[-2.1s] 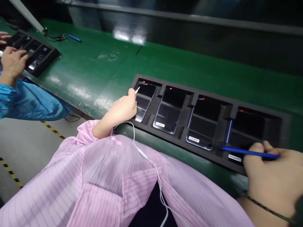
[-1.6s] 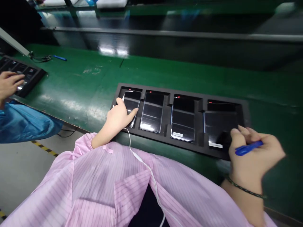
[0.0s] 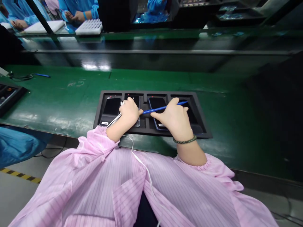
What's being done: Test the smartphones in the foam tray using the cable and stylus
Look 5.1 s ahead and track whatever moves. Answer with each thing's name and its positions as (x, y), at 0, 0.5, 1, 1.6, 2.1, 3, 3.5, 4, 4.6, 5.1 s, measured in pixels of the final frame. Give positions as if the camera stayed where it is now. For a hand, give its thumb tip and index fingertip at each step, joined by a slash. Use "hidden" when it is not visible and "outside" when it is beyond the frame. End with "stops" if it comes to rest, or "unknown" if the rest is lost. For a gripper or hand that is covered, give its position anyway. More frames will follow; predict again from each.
blue stylus pen: (165, 108) (170, 114) (127, 130) (119, 124) (121, 129) (120, 128) (119, 129) (119, 129) (139, 121) (141, 121)
white multi-head cable: (138, 159) (141, 158) (123, 151) (121, 152) (122, 153) (120, 153) (119, 151) (118, 151) (116, 151) (129, 153)
left hand: (141, 110)/(129, 102) (142, 111)/(128, 106) (108, 127)/(99, 124) (106, 131)/(94, 138) (106, 131)/(95, 139) (106, 127)/(93, 137) (108, 128)/(97, 135) (108, 126)/(97, 133) (103, 130)/(87, 142) (131, 138)/(115, 135)
right hand: (150, 113)/(166, 103) (154, 112)/(169, 111) (110, 124)/(124, 117) (115, 124)/(115, 120) (115, 129)/(110, 116) (114, 128)/(110, 117) (114, 128)/(109, 120) (115, 128)/(110, 120) (128, 127)/(130, 106) (130, 130)/(131, 110)

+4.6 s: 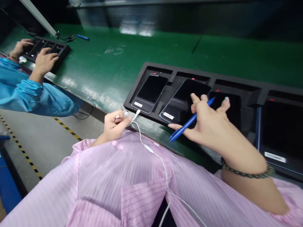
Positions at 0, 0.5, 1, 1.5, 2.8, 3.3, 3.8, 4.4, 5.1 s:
blue stylus pen: (192, 120) (193, 119) (192, 119) (190, 121) (189, 118) (187, 119) (187, 124) (188, 124) (184, 125)
white multi-head cable: (149, 149) (165, 157) (166, 157) (171, 162) (173, 162) (178, 166) (178, 167) (179, 166) (183, 166)
left hand: (139, 118)/(117, 125) (176, 141)/(149, 127) (171, 133)/(147, 125) (173, 126)/(149, 122) (174, 129)/(145, 129) (179, 127)/(148, 131) (182, 123)/(152, 131) (176, 129)/(150, 131) (178, 135)/(158, 137)
right hand: (168, 122)/(184, 94) (169, 125)/(180, 100) (170, 125)/(187, 112) (170, 124)/(176, 107) (171, 115)/(177, 101) (171, 115)/(176, 100) (167, 124)/(174, 100) (165, 129)/(176, 100) (163, 130)/(176, 98)

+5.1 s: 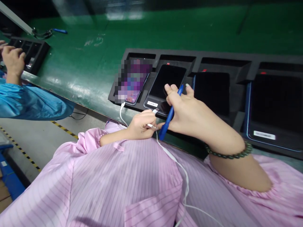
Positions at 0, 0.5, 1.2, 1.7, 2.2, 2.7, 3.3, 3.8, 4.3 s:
blue stylus pen: (171, 112) outside (245, 113) (194, 111) (194, 112) (189, 113) (187, 114) (188, 111) (150, 108)
white multi-head cable: (169, 154) (168, 155) (169, 154) (168, 151) (172, 153) (176, 154) (177, 154) (170, 152) (166, 146)
black foam tray: (189, 93) (188, 93) (161, 82) stops
left hand: (164, 123)/(145, 129) (163, 122)/(136, 126) (163, 120)/(149, 123) (167, 120)/(150, 122) (163, 120)/(150, 123) (168, 121)/(153, 127) (164, 121)/(150, 130) (167, 130)/(153, 128) (92, 73)/(98, 76)
right hand: (152, 121)/(161, 86) (263, 110)/outside (227, 102)/(273, 106) (176, 106)/(188, 103) (178, 107)/(178, 97) (176, 107)/(175, 92) (175, 108)/(173, 92) (173, 108)/(176, 91) (140, 106)/(139, 94)

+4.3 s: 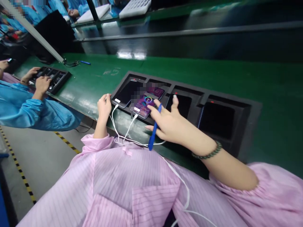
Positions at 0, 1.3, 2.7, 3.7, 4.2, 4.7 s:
blue stylus pen: (155, 127) (208, 138) (226, 138) (232, 133) (213, 127) (215, 128)
white multi-head cable: (171, 168) (165, 160) (167, 161) (166, 160) stops
left hand: (107, 94)/(111, 96) (124, 103)/(127, 107) (140, 106)/(133, 98) (127, 103)/(127, 99) (131, 100)/(128, 102) (129, 100)/(120, 99)
right hand: (147, 125)/(146, 115) (186, 128)/(185, 118) (199, 126)/(197, 121) (212, 124)/(226, 129) (198, 118)/(215, 124) (201, 120)/(218, 125)

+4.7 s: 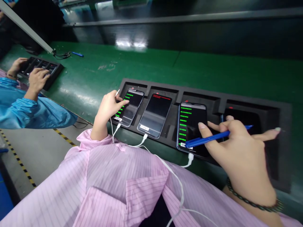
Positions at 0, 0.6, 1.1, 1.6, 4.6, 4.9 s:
blue stylus pen: (217, 136) (181, 130) (162, 122) (160, 123) hidden outside
white multi-head cable: (164, 164) (164, 168) (159, 165) (156, 162) (153, 167) (154, 166)
left hand: (126, 101)/(116, 100) (143, 107)/(129, 98) (139, 105)/(129, 94) (138, 105)/(129, 95) (165, 111)/(158, 102) (168, 114)/(158, 103)
right hand: (203, 127)/(220, 133) (172, 123)/(182, 124) (158, 119)/(166, 120) (157, 120)/(163, 121) unknown

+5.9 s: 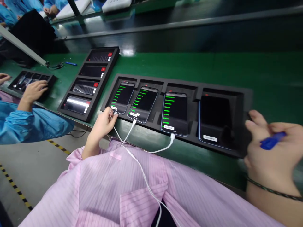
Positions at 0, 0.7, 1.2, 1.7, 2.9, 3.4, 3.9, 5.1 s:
blue stylus pen: (273, 140) (263, 136) (262, 131) (261, 127) hidden hidden hidden (197, 133)
white multi-head cable: (130, 153) (133, 155) (132, 152) (135, 176) (173, 163) (169, 159) (148, 175) (137, 158)
left hand: (117, 115)/(110, 117) (115, 112)/(111, 115) (116, 116)/(113, 119) (147, 152)/(131, 155) (221, 151)/(213, 157) (221, 157)/(207, 153) (116, 126)/(107, 131) (134, 106)/(137, 102)
right hand: (240, 118)/(269, 129) (232, 116)/(263, 125) unknown

